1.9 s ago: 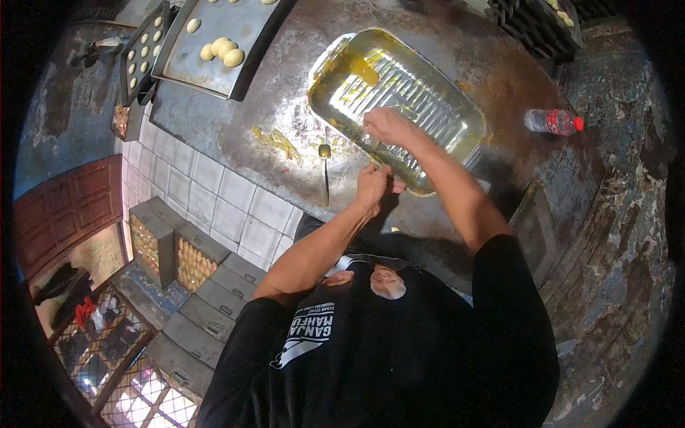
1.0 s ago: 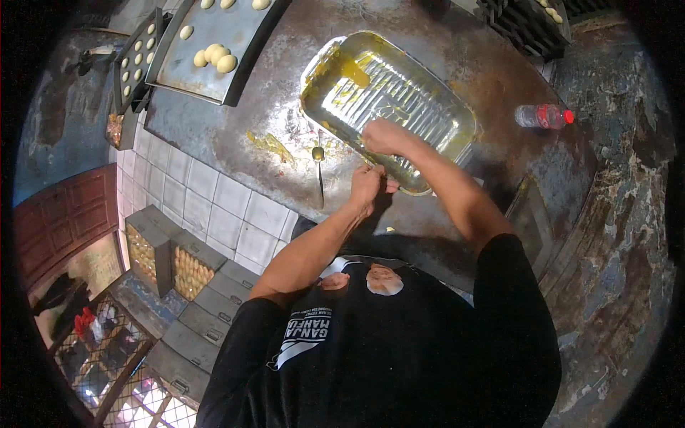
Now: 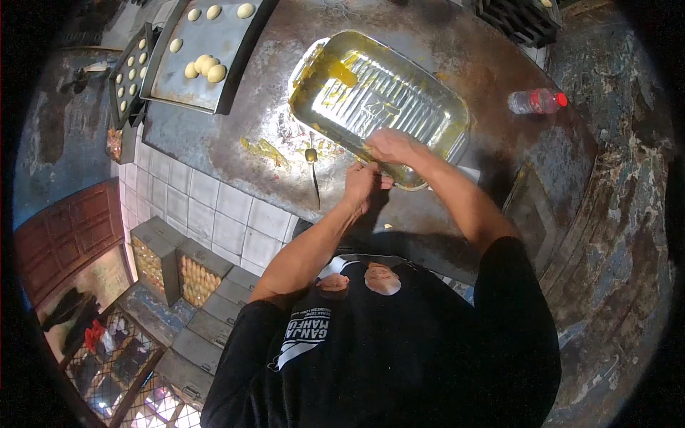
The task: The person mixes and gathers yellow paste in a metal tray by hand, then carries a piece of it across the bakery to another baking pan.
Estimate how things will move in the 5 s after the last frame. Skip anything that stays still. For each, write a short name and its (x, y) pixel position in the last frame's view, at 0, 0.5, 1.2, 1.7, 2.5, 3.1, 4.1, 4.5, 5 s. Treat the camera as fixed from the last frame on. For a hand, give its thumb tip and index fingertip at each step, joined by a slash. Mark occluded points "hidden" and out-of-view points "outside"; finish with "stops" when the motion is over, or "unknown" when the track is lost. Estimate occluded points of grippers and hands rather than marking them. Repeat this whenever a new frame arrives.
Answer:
right hand: (377, 149)/(376, 148) (375, 152)/(374, 149) (382, 141)/(383, 139) (379, 151)/(381, 148) (387, 146)/(388, 140) (392, 121)/(393, 119) (393, 131)/(388, 126) (380, 149)/(380, 146) (377, 130)/(373, 125)

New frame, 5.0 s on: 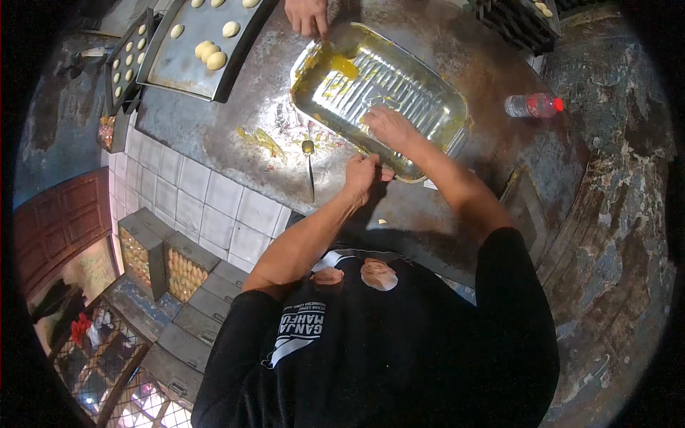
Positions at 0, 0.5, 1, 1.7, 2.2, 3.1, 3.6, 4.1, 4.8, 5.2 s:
left hand: (378, 155)/(381, 157) (377, 156)/(378, 160) (377, 155)/(380, 158) (376, 156)/(380, 160) (338, 117)/(337, 102) (351, 146)/(364, 130) (351, 145)/(361, 132) (352, 142)/(360, 132) (340, 170)/(336, 154) (268, 162)/(265, 146)
right hand: (376, 124)/(372, 119) (364, 135)/(364, 133) (363, 135)/(360, 131) (390, 102)/(386, 98) (362, 135)/(370, 138) (381, 121)/(382, 122) (398, 100)/(392, 98) (416, 122)/(416, 122) (341, 161)/(342, 155) (329, 139)/(327, 127)

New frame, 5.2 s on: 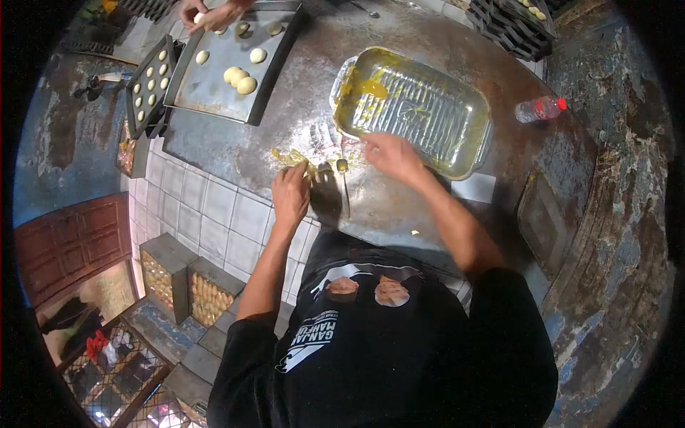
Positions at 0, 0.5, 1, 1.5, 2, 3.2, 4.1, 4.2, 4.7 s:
ridged metal tray with yellow paste: (412, 111) (400, 109) (395, 103) (403, 101) (412, 106) (401, 107) stops
left hand: (310, 177)/(306, 162) (277, 187)/(263, 165) (262, 161)/(254, 141) (255, 174)/(248, 154) (267, 173)/(262, 152) (253, 178)/(247, 162) (254, 180)/(247, 164) (254, 182)/(247, 166) (271, 164)/(266, 150)
right hand: (369, 153)/(365, 142) (336, 114)/(346, 114) (351, 87)/(358, 80) (383, 67)/(390, 63) (335, 101)/(348, 97) (342, 96)/(349, 99) (348, 109)/(350, 109) (355, 103)/(356, 103) (338, 91)/(348, 84)

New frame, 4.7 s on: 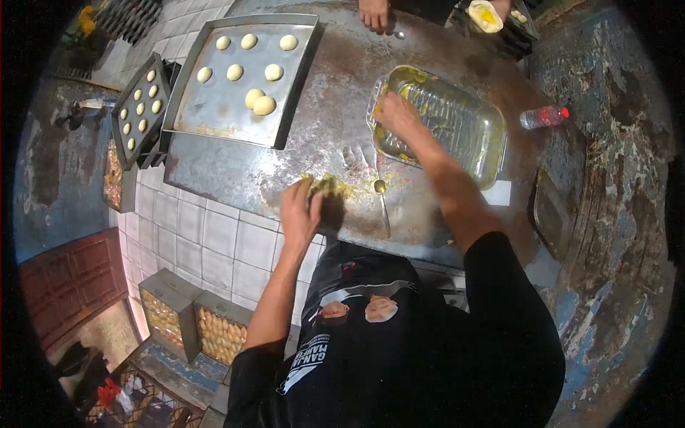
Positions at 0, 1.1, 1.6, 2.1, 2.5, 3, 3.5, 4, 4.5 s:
left hand: (320, 193)/(311, 178) (375, 146)/(372, 134) (375, 146)/(372, 135) (376, 148)/(372, 136) (376, 148)/(372, 135) (379, 149)/(375, 135) stops
right hand: (376, 112)/(383, 105) (386, 88)/(391, 86) (383, 84)/(393, 83) (397, 83)/(396, 82) (386, 89)/(388, 95) (394, 104)/(395, 108) (388, 93)/(390, 99) (390, 106)/(392, 109) (398, 106)/(399, 95)

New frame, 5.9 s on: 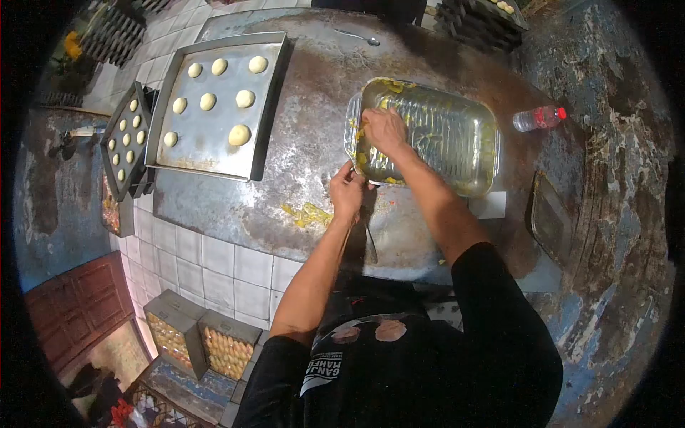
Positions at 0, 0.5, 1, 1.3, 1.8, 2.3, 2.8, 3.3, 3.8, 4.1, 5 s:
ridged metal tray with yellow paste: (424, 136) (422, 135) (420, 137) (420, 137) (423, 136) (431, 141) (434, 143) (446, 146) (448, 150) (443, 149) (439, 150)
metal spoon: (369, 234) (369, 234) (369, 234) (369, 234) (369, 234) (369, 234) (369, 234) (369, 234) (369, 234) (369, 234) (409, 201)
left hand: (361, 177)/(359, 160) (363, 174)/(358, 160) (364, 176)/(358, 160) (361, 174)/(358, 169) (364, 174)/(360, 174) (371, 174)/(367, 175) (370, 171)/(370, 171) (381, 153)/(380, 130) (386, 130)/(383, 120) (368, 125)/(366, 120) (357, 127)/(358, 129)
right hand: (369, 125)/(367, 120) (366, 123)/(368, 131) (361, 124)/(363, 125) (370, 132)/(371, 131) (378, 134)/(377, 138) (397, 129)/(400, 135) (405, 131)/(406, 128) (387, 136)/(388, 136) (394, 116)/(388, 134) (392, 109)/(394, 101) (411, 204)/(407, 200)

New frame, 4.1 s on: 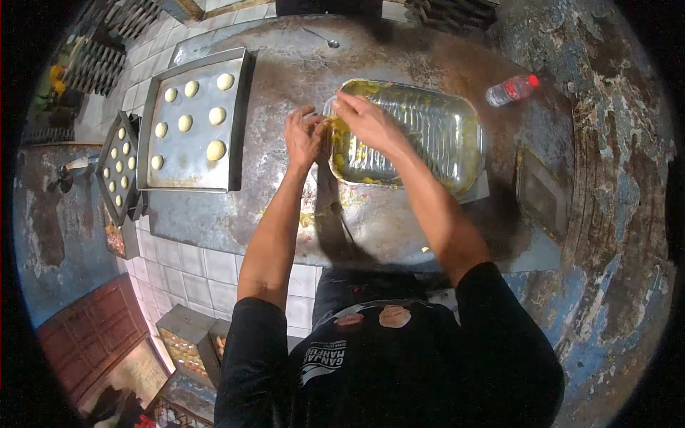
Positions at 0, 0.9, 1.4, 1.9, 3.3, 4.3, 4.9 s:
metal spoon: (344, 224) (376, 192) (371, 131) (377, 143) (377, 237) stops
left hand: (326, 124)/(323, 119) (317, 127)/(319, 129) (320, 131)/(319, 132) (320, 129)/(321, 131) (348, 150)/(346, 142) (327, 125)/(322, 134) (327, 124)/(322, 132)
right hand: (336, 106)/(342, 97) (376, 195)/(373, 191) (369, 131)/(369, 136) (384, 143)/(388, 146) (350, 128)/(360, 126) (369, 138)/(367, 133) (346, 133)/(350, 125)

